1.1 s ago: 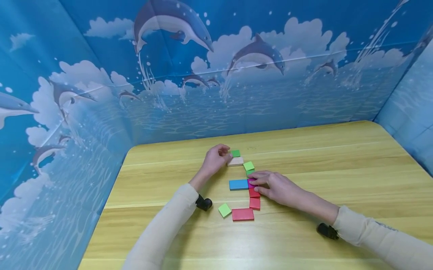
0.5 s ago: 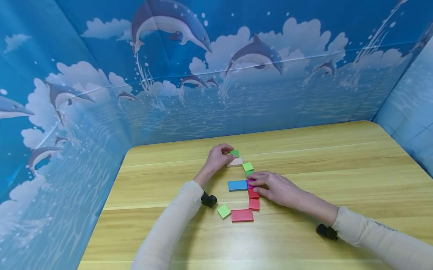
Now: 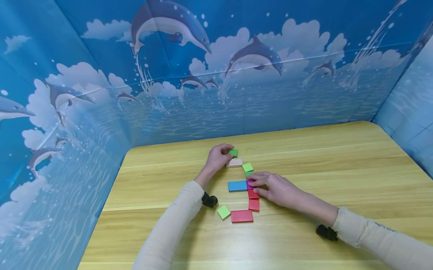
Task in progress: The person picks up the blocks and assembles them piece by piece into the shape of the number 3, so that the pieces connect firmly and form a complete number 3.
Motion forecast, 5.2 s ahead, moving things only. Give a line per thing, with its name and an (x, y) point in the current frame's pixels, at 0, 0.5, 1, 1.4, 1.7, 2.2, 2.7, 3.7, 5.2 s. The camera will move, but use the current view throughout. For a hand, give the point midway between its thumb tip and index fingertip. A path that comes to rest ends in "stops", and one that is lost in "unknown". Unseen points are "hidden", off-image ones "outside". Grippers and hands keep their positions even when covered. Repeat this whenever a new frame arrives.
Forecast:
green square block: (233, 152) (232, 152) (229, 151) (225, 151) (223, 153) (220, 155) (216, 158) (219, 163) (220, 166)
left hand: (240, 151) (240, 151) (236, 150) (232, 149) (230, 151) (227, 154) (223, 157) (226, 164) (228, 166)

